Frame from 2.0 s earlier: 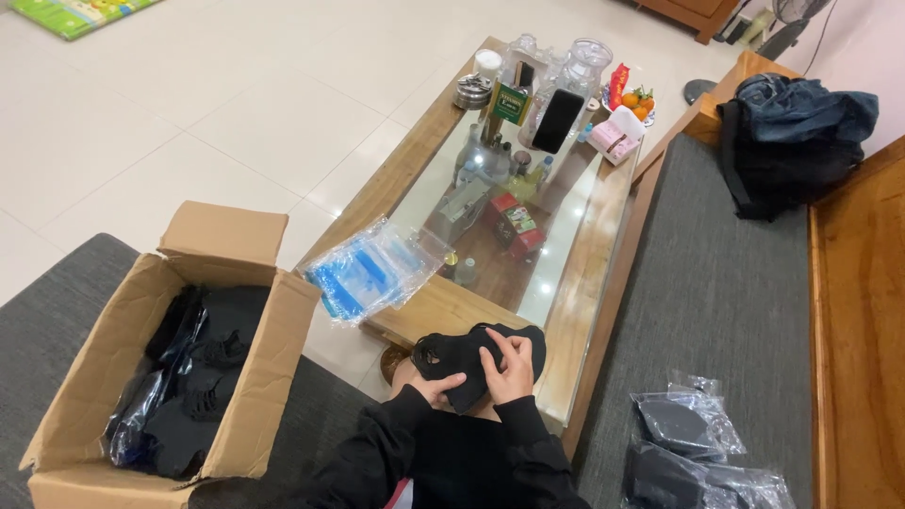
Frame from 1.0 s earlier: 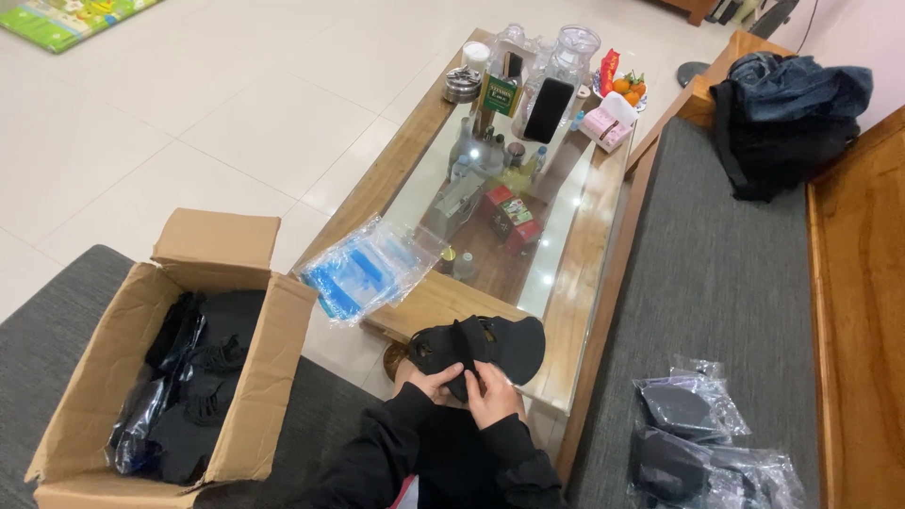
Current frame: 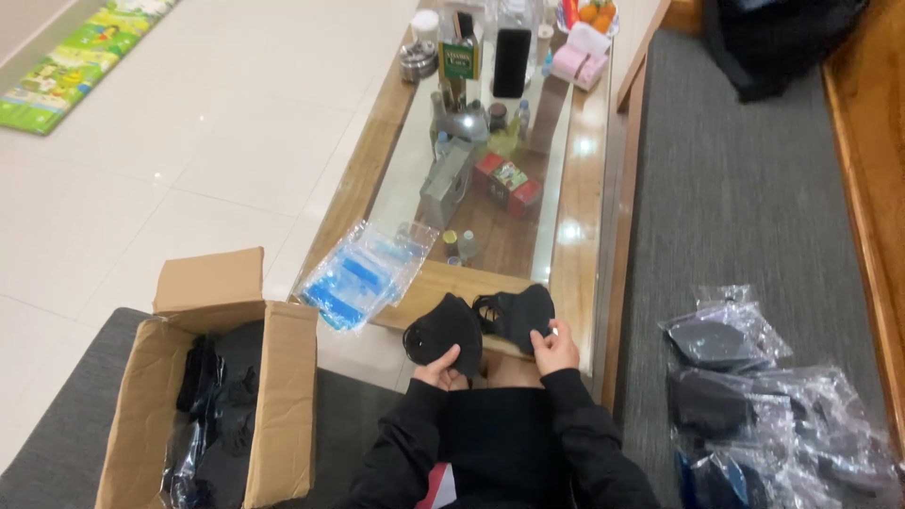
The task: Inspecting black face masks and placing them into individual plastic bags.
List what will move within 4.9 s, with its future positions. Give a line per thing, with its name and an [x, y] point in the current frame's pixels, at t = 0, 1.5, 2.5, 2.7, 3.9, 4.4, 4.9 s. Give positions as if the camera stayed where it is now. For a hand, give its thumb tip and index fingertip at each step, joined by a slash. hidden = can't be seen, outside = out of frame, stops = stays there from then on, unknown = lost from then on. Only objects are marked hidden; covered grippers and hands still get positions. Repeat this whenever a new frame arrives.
stack of black face masks: [444, 334] [462, 353] [442, 343] [441, 335] [455, 336] [456, 336] [461, 343]
black face mask: hidden [467, 352] [481, 314] [513, 301] [520, 307] stops
left hand: [461, 340]/[453, 340] [482, 361]/[471, 346] [460, 349]/[455, 346] [454, 340]/[447, 334] [466, 345]/[467, 338] [464, 342]/[457, 331] [477, 348]/[462, 344]
right hand: [532, 332]/[549, 326] [486, 325]/[486, 318] [504, 332]/[509, 327] [529, 329]/[529, 329] [521, 335]/[522, 307] [520, 338]/[523, 309] [507, 327]/[508, 303]

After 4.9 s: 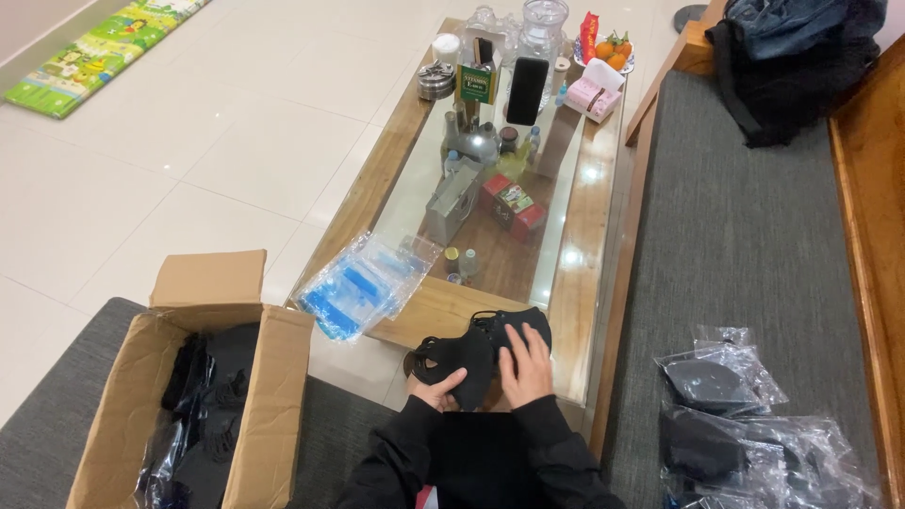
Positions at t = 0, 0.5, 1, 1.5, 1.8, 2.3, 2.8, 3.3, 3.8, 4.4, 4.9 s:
stack of black face masks: [455, 362] [451, 369] [436, 362] [438, 357] [438, 351] [447, 354] [450, 356] [456, 362] [455, 365] [440, 353] [435, 345]
black face mask: hidden [457, 366] [455, 352] [491, 335] [514, 333] [518, 336] [519, 337] [518, 328] [518, 328] [518, 328] hidden
black face mask: hidden hidden hidden hidden hidden hidden hidden hidden [461, 361] [457, 347] [514, 329]
left hand: [471, 369]/[456, 363] [466, 363]/[444, 340] [459, 368]/[448, 358] [458, 369]/[446, 365] [452, 366]/[441, 356] [460, 371]/[448, 361] [460, 366]/[445, 353] [474, 370]/[461, 356] [488, 375]/[472, 358] [462, 368]/[447, 344] [445, 354]/[440, 349]
right hand: [503, 349]/[507, 326] [478, 352]/[479, 351] [470, 376]/[473, 367] [510, 353]/[513, 356] [531, 349]/[535, 348] [534, 353]/[555, 336] [533, 352]/[552, 336] [495, 343]/[501, 324] [480, 348]/[482, 343] [480, 365]/[483, 356] [529, 350]/[531, 349]

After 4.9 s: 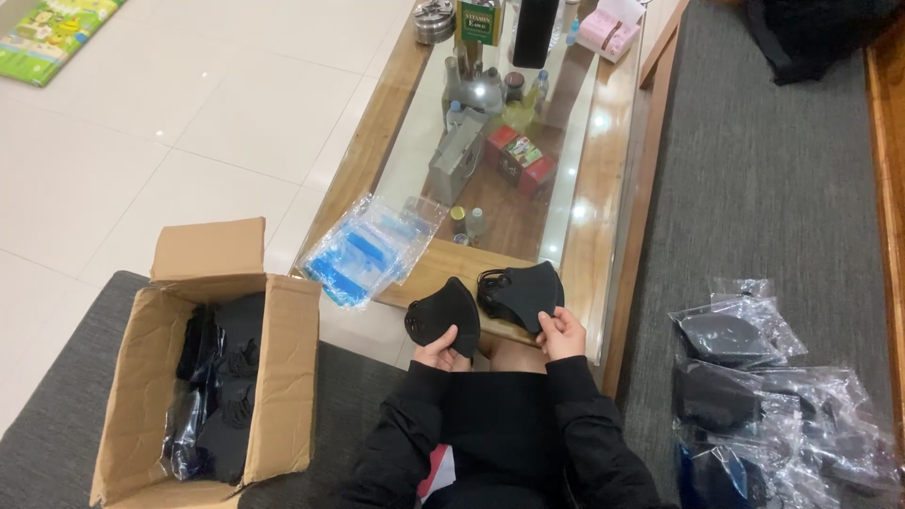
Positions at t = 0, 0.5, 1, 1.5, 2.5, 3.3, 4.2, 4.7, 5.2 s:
stack of black face masks: [445, 314] [454, 320] [459, 320] [463, 323] [451, 324] [448, 316] [455, 317] [458, 319] [466, 328]
black face mask: hidden hidden hidden hidden [462, 319] [523, 288] [528, 295] stops
left hand: [456, 323]/[450, 317] [472, 332]/[458, 325] [474, 330]/[458, 323] [476, 328]/[459, 321] [472, 328]/[462, 326] [460, 326]/[448, 321] [472, 330]/[459, 319] [468, 328]/[458, 321] [481, 329]/[467, 317]
right hand: [541, 314]/[543, 313] [544, 319]/[561, 296] [542, 318]/[548, 298] [544, 315]/[550, 295] [481, 341]/[488, 321] [542, 306]/[549, 301] [536, 313]/[548, 295] [536, 313]/[549, 296] [511, 307]/[516, 289]

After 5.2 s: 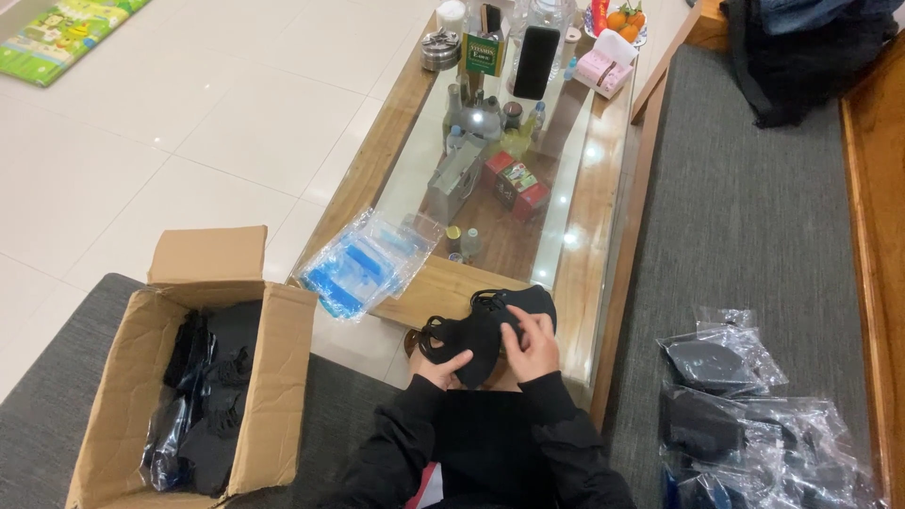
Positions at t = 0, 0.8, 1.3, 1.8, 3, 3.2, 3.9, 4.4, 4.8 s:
stack of black face masks: [458, 345] [443, 338] [442, 333] [447, 335] [454, 338] [454, 338] [454, 350] [444, 340] [445, 348]
black face mask: hidden [459, 332] [506, 307] [521, 315] stops
left hand: [473, 346]/[459, 334] [464, 344]/[455, 335] [451, 347]/[443, 327] [463, 349]/[452, 337] [461, 339]/[450, 333] [462, 338]/[451, 331] [480, 348]/[459, 345] [460, 343]/[452, 329] [471, 351]/[453, 344]
right hand: [504, 326]/[509, 308] [472, 357]/[478, 341] [516, 328]/[522, 334] [532, 336]/[546, 328] [531, 339]/[543, 317] [529, 337]/[543, 316] [480, 333]/[479, 317] [471, 357]/[475, 341] [487, 351]/[488, 341]

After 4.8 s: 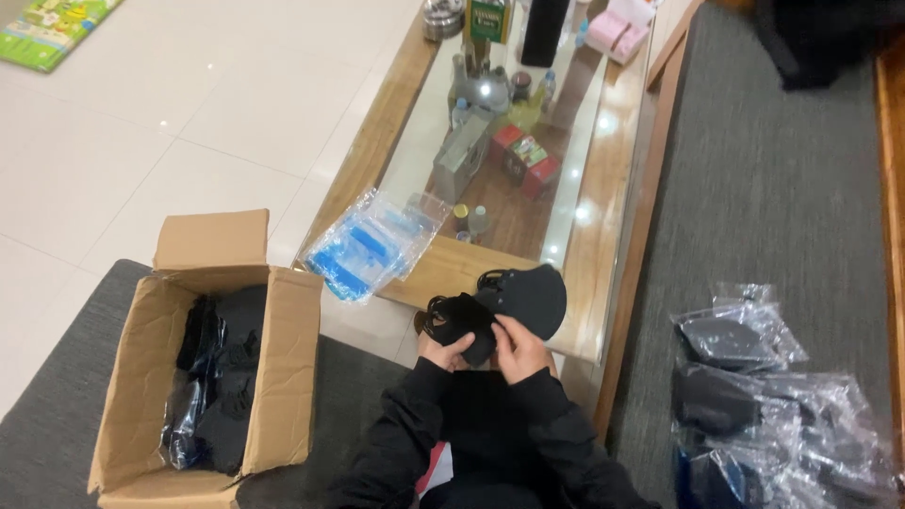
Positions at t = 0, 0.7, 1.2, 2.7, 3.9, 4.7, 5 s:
black face mask: [464, 320] [529, 293] [531, 291] [537, 290] [537, 290] hidden hidden
black face mask: hidden hidden hidden hidden [481, 304] [530, 294] [530, 296]
left hand: [478, 328]/[461, 321] [459, 318]/[453, 315] [465, 319]/[457, 314] [498, 336]/[480, 330] [473, 322]/[462, 316] stops
right hand: [494, 328]/[495, 318] [543, 313]/[556, 305] [535, 311]/[546, 293] [490, 317]/[502, 287] [512, 312]/[512, 313] [546, 311]/[566, 298] [539, 314]/[550, 296]

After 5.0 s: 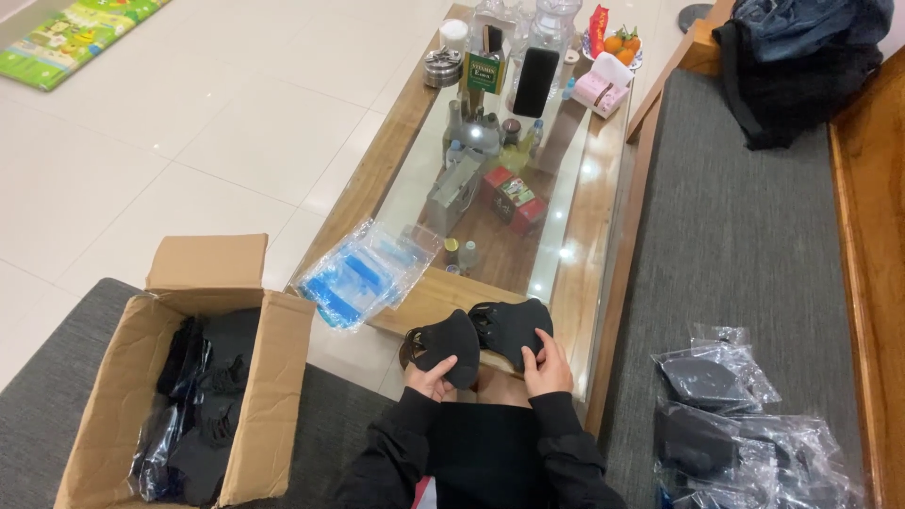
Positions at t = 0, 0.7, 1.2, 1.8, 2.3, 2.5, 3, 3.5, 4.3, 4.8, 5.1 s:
stack of black face masks: [444, 346] [450, 345] [454, 353] [442, 350] [435, 341] [436, 343] [447, 346] [450, 346] [458, 352] [461, 360] [458, 360]
black face mask: hidden hidden hidden [458, 341] [512, 318] [518, 327] [517, 329] [519, 329] stops
left hand: [457, 355]/[446, 347] [459, 352]/[450, 350] [475, 349]/[464, 349] [462, 357]/[453, 351] [447, 343]/[442, 347] [448, 349]/[443, 352] [458, 354]/[449, 347] [463, 352]/[454, 347] [469, 363]/[462, 359] [481, 363]/[465, 353] [478, 363]/[461, 348]
right hand: [526, 347]/[536, 330] [518, 343]/[531, 324] [480, 339]/[481, 319] [473, 362]/[477, 352] [520, 342]/[524, 349] [525, 344]/[529, 354] [524, 345]/[541, 329] [525, 345]/[539, 329] [476, 354]/[486, 328] [484, 340]/[483, 326] [479, 342]/[479, 337]

